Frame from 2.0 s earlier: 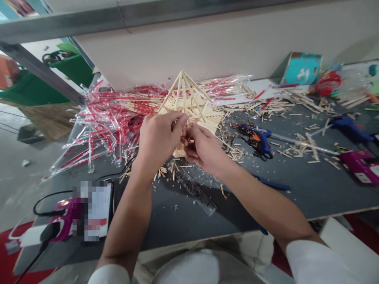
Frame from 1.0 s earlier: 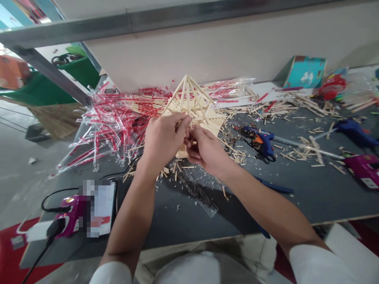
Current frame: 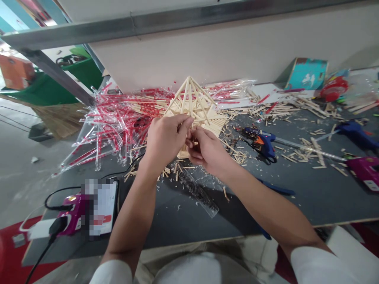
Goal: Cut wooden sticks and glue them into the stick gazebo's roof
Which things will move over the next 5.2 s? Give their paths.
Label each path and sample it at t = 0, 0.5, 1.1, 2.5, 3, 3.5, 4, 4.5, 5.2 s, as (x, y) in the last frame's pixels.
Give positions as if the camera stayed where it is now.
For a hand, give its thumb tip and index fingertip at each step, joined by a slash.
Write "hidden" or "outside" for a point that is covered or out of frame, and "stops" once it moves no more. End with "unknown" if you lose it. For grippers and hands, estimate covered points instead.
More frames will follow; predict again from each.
left hand: (189, 121)/(186, 136) (190, 120)/(186, 136) (190, 121)/(185, 137) (190, 121)/(185, 136) (190, 121)/(185, 135) (189, 121)/(186, 135) (129, 95)/(140, 102) (141, 97)/(150, 107) (146, 101)/(153, 108)

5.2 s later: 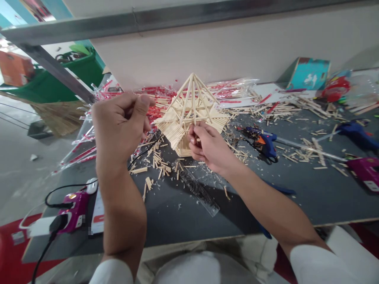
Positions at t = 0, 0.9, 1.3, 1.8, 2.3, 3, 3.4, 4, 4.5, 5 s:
long wooden stick: (194, 110) (195, 110) (195, 111) (194, 111) (195, 111) (191, 125) (199, 165) (195, 171) stops
left hand: (148, 97)/(156, 106) (155, 100)/(160, 109) (156, 100)/(161, 108) (157, 101)/(162, 111) (159, 102)/(164, 111) (180, 117)/(180, 129) (208, 152)/(205, 153) (187, 178)/(190, 174) stops
right hand: (190, 128)/(194, 134) (190, 128)/(194, 134) (190, 128)/(194, 134) (189, 127)/(194, 134) (190, 128)/(194, 134) (189, 144)/(194, 149) (196, 173)/(202, 179) (202, 178)/(204, 183) stops

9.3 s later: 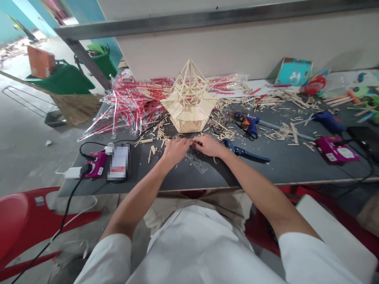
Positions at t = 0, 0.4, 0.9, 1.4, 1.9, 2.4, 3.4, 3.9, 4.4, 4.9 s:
blue-handled cutters: (240, 152) (240, 152) (240, 152) (240, 152) (240, 152) (234, 162) (212, 151) (204, 148) stops
long wooden stick: (192, 140) (192, 140) (192, 141) (192, 141) (196, 139) (206, 136) (204, 130) (206, 131) stops
left hand: (185, 146)/(188, 143) (185, 146)/(188, 143) (185, 147)/(188, 144) (185, 146)/(189, 144) (188, 143)/(190, 141) (192, 143)/(194, 142) (190, 140)/(191, 142) (191, 143)/(193, 142) stops
right hand: (194, 144)/(194, 148) (194, 144)/(195, 148) (194, 145)/(196, 148) (195, 144)/(197, 149) (201, 140)/(198, 139) (232, 170)/(249, 151) (212, 158)/(214, 162) (205, 155)/(207, 159) stops

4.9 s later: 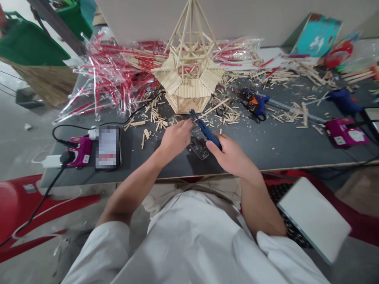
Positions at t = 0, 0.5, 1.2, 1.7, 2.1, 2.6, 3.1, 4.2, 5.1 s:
blue-handled cutters: (207, 132) (205, 132) (205, 131) (206, 129) (231, 137) (273, 136) (278, 135) stops
long wooden stick: (211, 110) (210, 111) (212, 108) (214, 112) (214, 112) (214, 112) (215, 113) (198, 121) (193, 122)
short wooden stick piece: hidden hidden hidden (192, 120) (181, 115) (176, 118) (180, 113) (190, 127) (190, 126)
left hand: (190, 126)/(193, 123) (189, 127)/(192, 125) (190, 126)/(193, 121) (188, 126)/(190, 122) (180, 116)/(181, 121) (180, 117)/(183, 110) (184, 119)/(183, 118) (196, 129)/(195, 127) (193, 129)/(192, 127)
right hand: (208, 140)/(207, 145) (206, 140)/(207, 145) (206, 139)/(212, 147) (207, 139)/(214, 147) (231, 145)/(236, 141) (270, 143)/(289, 131) (224, 121)/(225, 119) (203, 119)/(200, 120) (193, 124)/(193, 123)

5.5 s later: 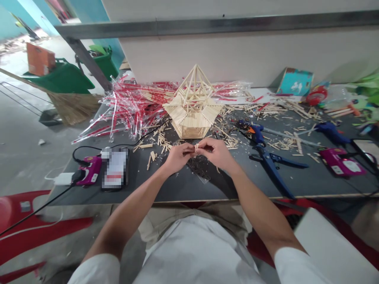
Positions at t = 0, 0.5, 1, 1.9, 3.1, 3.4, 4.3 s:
blue-handled cutters: (272, 163) (272, 163) (272, 163) (272, 163) (272, 163) (273, 167) (227, 162)
long wooden stick: (197, 149) (196, 149) (197, 149) (198, 147) (195, 155) stops
short wooden stick piece: (194, 151) (192, 152) (194, 151) (194, 151) (192, 163) stops
left hand: (196, 154)/(195, 152) (194, 155)/(195, 153) (192, 154)/(196, 153) (197, 154)/(200, 154) (203, 157)/(199, 161) stops
right hand: (196, 150)/(198, 150) (195, 151)/(198, 152) (196, 150)/(198, 151) (197, 150)/(200, 151) (269, 171)/(282, 155) (274, 178)/(284, 161) (229, 166)/(235, 176)

